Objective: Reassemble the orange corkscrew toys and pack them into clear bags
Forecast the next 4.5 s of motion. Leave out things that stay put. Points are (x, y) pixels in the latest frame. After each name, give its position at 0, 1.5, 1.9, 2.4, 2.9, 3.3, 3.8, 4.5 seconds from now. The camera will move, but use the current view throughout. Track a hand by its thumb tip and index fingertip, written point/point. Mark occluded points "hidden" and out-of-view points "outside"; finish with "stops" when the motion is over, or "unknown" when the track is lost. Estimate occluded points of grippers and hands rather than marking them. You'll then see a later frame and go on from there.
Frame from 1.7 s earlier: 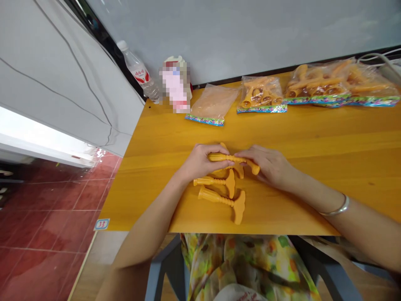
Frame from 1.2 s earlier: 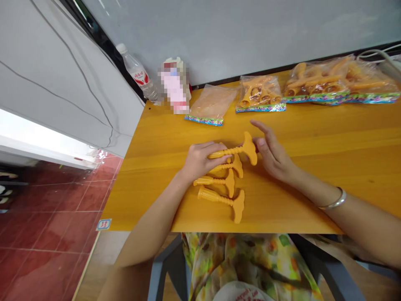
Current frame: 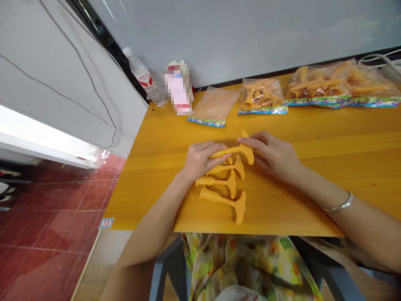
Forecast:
orange corkscrew toy: (234, 150) (244, 139) (238, 137) (231, 127) stops
orange corkscrew toy: hidden (218, 156) (228, 150) (230, 139) stops
orange corkscrew toy: (227, 168) (227, 168) (227, 168) (232, 160) (244, 148) stops
orange corkscrew toy: (217, 182) (217, 182) (217, 182) (217, 182) (217, 175) (218, 159) (228, 159) (228, 159)
orange corkscrew toy: (224, 201) (224, 201) (224, 201) (224, 201) (224, 190) (221, 171) (231, 171) (231, 171)
left hand: (231, 156)/(227, 151) (211, 162)/(207, 158) (218, 154)/(220, 144) (223, 171)/(218, 131) (213, 139)/(211, 127) (213, 138)/(213, 127) (202, 138)/(194, 129) (207, 130)/(206, 123)
right hand: (250, 150)/(240, 141) (252, 139)/(253, 136) (252, 139)/(253, 126) (237, 177)/(230, 147) (230, 194)/(219, 184) (228, 193)/(215, 171) (260, 136)/(262, 124) (260, 139)/(261, 127)

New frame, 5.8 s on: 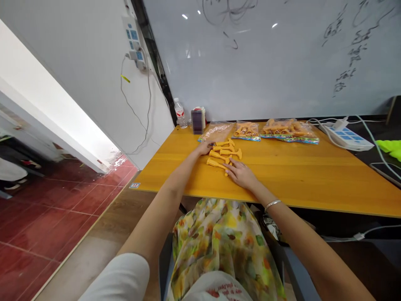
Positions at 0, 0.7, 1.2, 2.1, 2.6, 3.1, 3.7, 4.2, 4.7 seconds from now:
orange corkscrew toy: (217, 165) (218, 166) (218, 165) (217, 165) (217, 166) (210, 176) (181, 187) stops
clear bag with colorful header: (216, 133) (211, 136) (195, 147) (168, 171) (172, 173) (175, 178) (183, 181) stops
left hand: (216, 147)/(216, 145) (210, 147)/(211, 146) (179, 160)/(185, 160) (195, 174)/(189, 167) (189, 166)/(190, 170) (195, 170)/(194, 174) (213, 176)/(214, 178) (209, 173)/(210, 176) (208, 174)/(209, 176)
right hand: (228, 171)/(224, 165) (227, 172)/(224, 166) (227, 171)/(225, 165) (224, 175)/(224, 168) (221, 177)/(223, 175) (220, 165)/(217, 173) (197, 179)/(190, 179) (206, 185)/(215, 189) (222, 170)/(221, 169)

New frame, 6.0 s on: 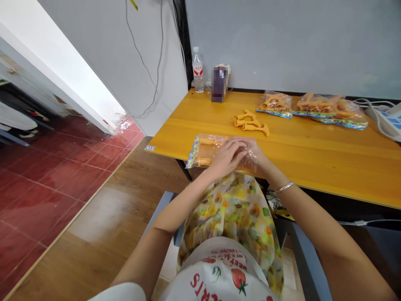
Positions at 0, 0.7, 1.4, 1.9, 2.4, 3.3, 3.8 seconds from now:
orange corkscrew toy: (247, 123) (247, 123) (247, 123) (247, 123) (247, 123) (245, 124) (279, 129)
orange corkscrew toy: (256, 128) (255, 132) (267, 143) hidden hidden hidden hidden
clear bag with colorful header: (219, 154) (220, 149) (215, 146) (223, 149) (231, 152) (220, 146) (216, 146)
left hand: (245, 151)/(247, 148) (230, 150)/(226, 137) (243, 145)/(244, 144) (259, 144)/(259, 147) (247, 139)/(246, 133) (234, 143)/(228, 133) (257, 153)/(244, 136)
right hand: (234, 142)/(231, 141) (257, 136)/(256, 130) (262, 146)/(261, 138) unknown

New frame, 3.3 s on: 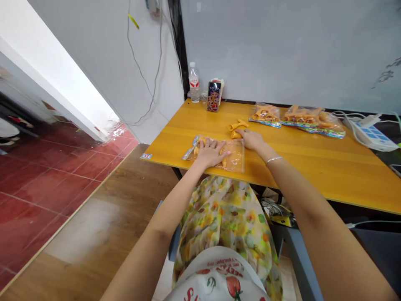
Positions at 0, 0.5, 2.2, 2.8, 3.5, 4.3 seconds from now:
orange corkscrew toy: (239, 125) (239, 125) (239, 125) (239, 125) (237, 133) (253, 150)
orange corkscrew toy: (239, 133) (270, 138) hidden hidden hidden hidden
clear bag with colorful header: (216, 154) (212, 154) (220, 157) (226, 156) (217, 151) (210, 147)
left hand: (229, 151)/(224, 141) (251, 160)/(238, 145) (234, 145)/(231, 139) (225, 150)/(222, 140) (216, 146)/(215, 141) (236, 148)/(237, 144)
right hand: (240, 138)/(237, 130) (276, 129)/(280, 128) (230, 162)/(227, 151) (253, 147)/(253, 150) (236, 138)/(235, 132) (255, 148)/(259, 146)

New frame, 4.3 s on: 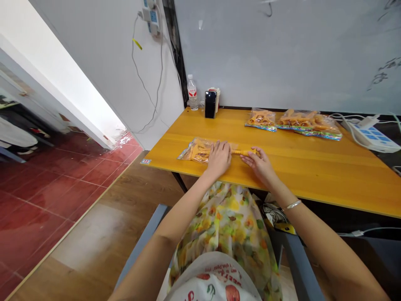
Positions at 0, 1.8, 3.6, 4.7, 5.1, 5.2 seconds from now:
clear bag with colorful header: (206, 151) (209, 162) (234, 156) (235, 160) stops
left hand: (230, 152)/(231, 148) (223, 157)/(222, 151) unknown
right hand: (248, 151)/(252, 149) (223, 159)/(224, 152) (213, 151)/(208, 151) (252, 178)/(250, 183) (248, 172)/(252, 179) (248, 171)/(251, 178)

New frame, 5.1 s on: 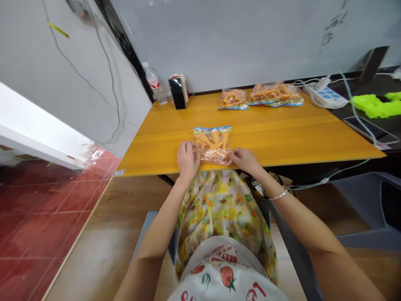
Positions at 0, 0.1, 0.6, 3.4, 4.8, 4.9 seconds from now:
clear bag with colorful header: (213, 145) (213, 147) (219, 143) (216, 101) stops
left hand: (201, 152)/(200, 150) (211, 159)/(212, 153) (213, 154)/(220, 143) (203, 121)/(202, 123) (207, 119)/(207, 119) (207, 119)/(208, 119)
right hand: (228, 154)/(233, 160) (227, 154)/(232, 160) (229, 141)/(228, 142) (213, 129)/(213, 126) (268, 78)/(287, 63) (293, 73)/(314, 58)

